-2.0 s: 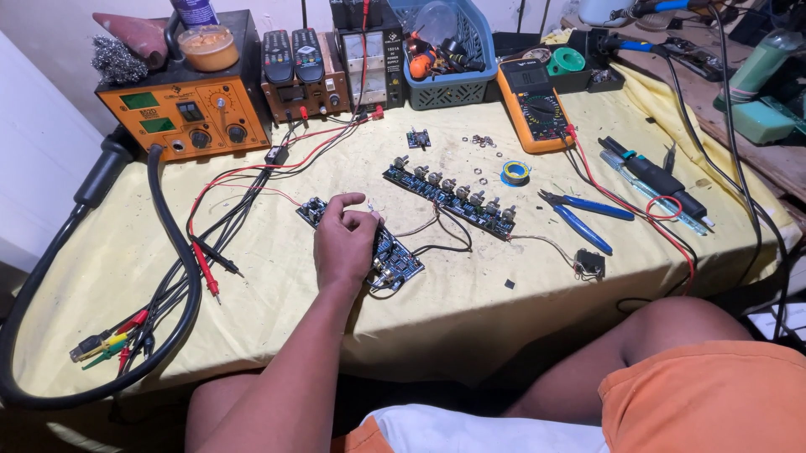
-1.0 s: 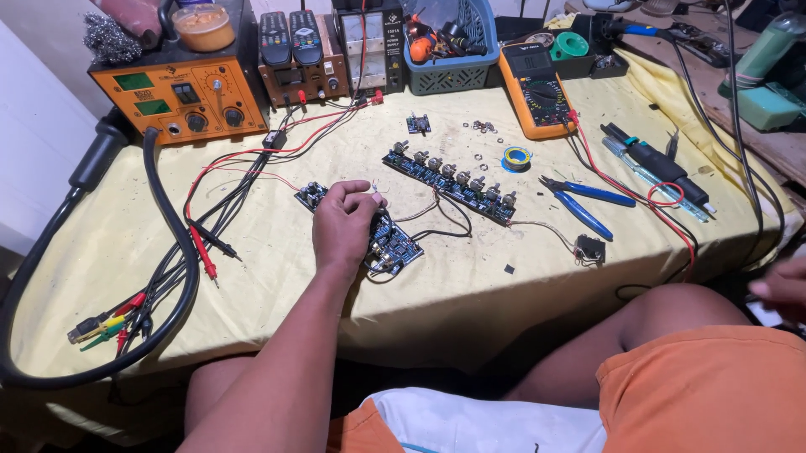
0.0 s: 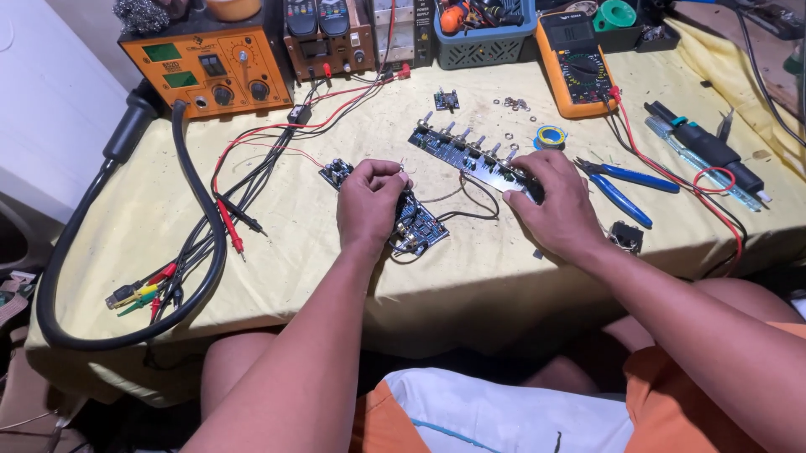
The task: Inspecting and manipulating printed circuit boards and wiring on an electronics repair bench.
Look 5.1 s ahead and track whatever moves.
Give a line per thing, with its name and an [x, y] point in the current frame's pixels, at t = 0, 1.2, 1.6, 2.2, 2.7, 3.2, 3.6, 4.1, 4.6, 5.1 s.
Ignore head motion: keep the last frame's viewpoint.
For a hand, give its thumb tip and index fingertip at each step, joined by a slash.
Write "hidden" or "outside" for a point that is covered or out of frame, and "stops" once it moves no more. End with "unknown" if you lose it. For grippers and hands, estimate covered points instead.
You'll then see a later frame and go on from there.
right hand: [510, 194]/[512, 164] [509, 192]/[513, 159] [509, 191]/[513, 159] [507, 190]/[514, 158] [490, 193]/[483, 177] [484, 187]/[478, 174] stops

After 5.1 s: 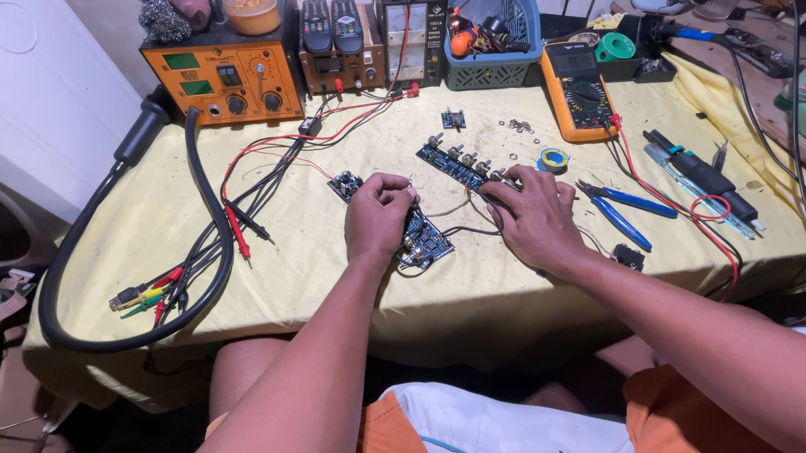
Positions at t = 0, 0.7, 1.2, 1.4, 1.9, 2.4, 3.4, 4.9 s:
right hand: [490, 205]/[483, 191] [498, 204]/[513, 181] [499, 204]/[510, 179] [498, 203]/[512, 175] [499, 204]/[511, 173] [499, 203]/[511, 173] [500, 194]/[511, 174] [541, 178]/[531, 169]

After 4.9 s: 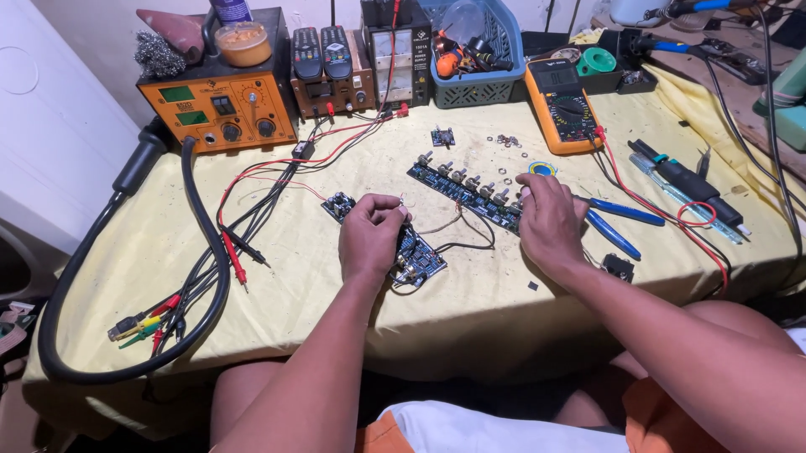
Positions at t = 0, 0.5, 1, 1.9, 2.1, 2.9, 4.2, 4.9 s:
right hand: [528, 191]/[518, 182] [519, 189]/[515, 185] [520, 186]/[514, 187] [499, 200]/[507, 191] [499, 200]/[508, 191] [494, 210]/[508, 186] [500, 213]/[506, 186] [504, 215]/[509, 190]

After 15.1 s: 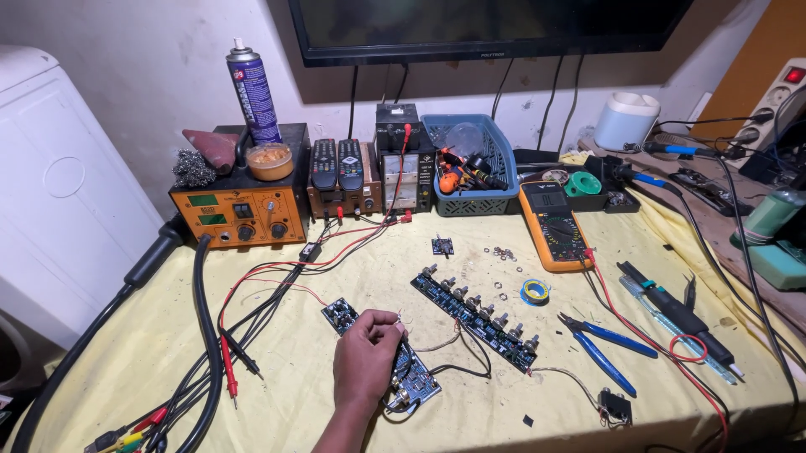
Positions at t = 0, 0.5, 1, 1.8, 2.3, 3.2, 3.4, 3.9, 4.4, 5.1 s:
left hand: [398, 326]/[401, 324] [398, 326]/[401, 324] [399, 326]/[400, 323] [400, 325]/[401, 322] [401, 326]/[401, 323] [402, 326]/[402, 325] [402, 330]/[400, 320] [401, 330]/[400, 319] [401, 331]/[400, 318] [398, 333]/[400, 308]

